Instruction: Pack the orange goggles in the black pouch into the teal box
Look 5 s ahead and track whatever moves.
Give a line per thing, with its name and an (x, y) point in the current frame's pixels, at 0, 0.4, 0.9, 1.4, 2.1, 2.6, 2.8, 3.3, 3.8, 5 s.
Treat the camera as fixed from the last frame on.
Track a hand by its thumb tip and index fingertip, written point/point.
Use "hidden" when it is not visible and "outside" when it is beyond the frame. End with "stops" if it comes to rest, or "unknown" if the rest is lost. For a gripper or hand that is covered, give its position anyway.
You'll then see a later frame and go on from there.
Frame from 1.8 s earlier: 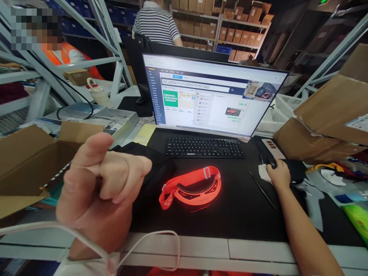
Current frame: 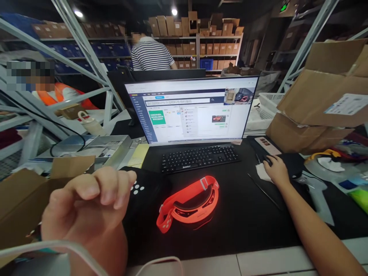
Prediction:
left hand: (52, 200)/(95, 201) (50, 200)/(99, 206) (48, 202)/(108, 207) (59, 201)/(114, 203) (65, 210)/(108, 197) (95, 199)/(105, 198) (97, 195)/(105, 203) (96, 206)/(102, 200) (80, 217)/(85, 209) (67, 222)/(70, 219)

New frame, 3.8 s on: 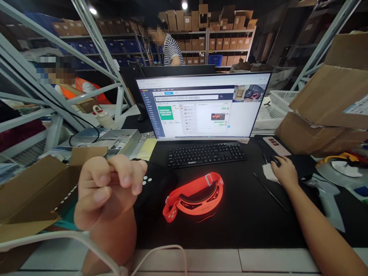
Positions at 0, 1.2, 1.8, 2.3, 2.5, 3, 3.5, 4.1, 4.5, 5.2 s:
left hand: (102, 196)/(104, 191) (92, 198)/(93, 197) (119, 198)/(90, 189) (123, 191)/(96, 189) (125, 183)/(94, 187) (123, 183)/(87, 188) (124, 185)/(93, 185) (121, 184)/(94, 183) (112, 188)/(88, 187) (111, 183)/(89, 184)

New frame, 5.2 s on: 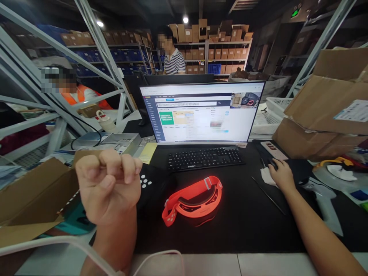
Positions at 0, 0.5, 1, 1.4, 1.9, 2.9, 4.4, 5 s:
left hand: (119, 180)/(98, 182) (122, 174)/(93, 178) (115, 177)/(76, 180) (76, 186)/(57, 188) (48, 195)/(46, 193) (44, 194)/(31, 191) (57, 189)/(58, 186) (115, 180)/(117, 178)
right hand: (269, 164)/(271, 159) (267, 165)/(268, 161) (246, 164)/(242, 161) (235, 164)/(236, 163) (234, 163)/(235, 162) (233, 164)/(233, 160) (226, 162)/(226, 159) (269, 164)/(273, 160)

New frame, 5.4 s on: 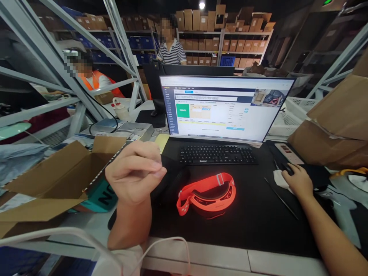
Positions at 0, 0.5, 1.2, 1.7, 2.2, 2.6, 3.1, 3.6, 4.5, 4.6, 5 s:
left hand: (169, 170)/(160, 171) (166, 172)/(157, 173) (173, 159)/(147, 166) (174, 158)/(150, 164) (177, 159)/(152, 164) (176, 161)/(156, 162) (174, 161)/(162, 160) (175, 161)/(164, 161) (175, 159)/(163, 161) (175, 160)/(164, 161) (177, 159)/(166, 161)

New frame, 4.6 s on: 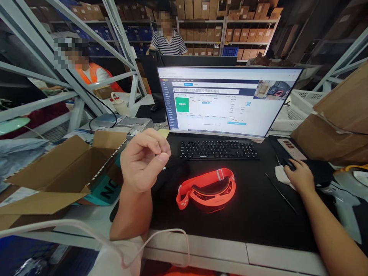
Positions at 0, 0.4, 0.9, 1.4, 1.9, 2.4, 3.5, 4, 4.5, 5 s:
left hand: (171, 155)/(159, 157) (173, 155)/(162, 156) (175, 155)/(164, 156) (175, 154)/(165, 156) (176, 155)/(166, 156) (177, 155)/(168, 155) (179, 154)/(170, 156) stops

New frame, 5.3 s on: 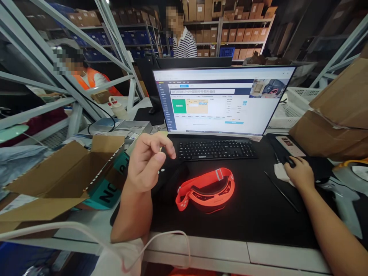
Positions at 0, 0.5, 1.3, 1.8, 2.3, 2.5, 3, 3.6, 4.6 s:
left hand: (166, 154)/(159, 155) (161, 150)/(133, 160) (166, 147)/(139, 157) (167, 149)/(141, 154) (159, 143)/(136, 154) (161, 145)/(136, 154) (166, 149)/(147, 154) (165, 151)/(153, 152) (167, 142)/(147, 156)

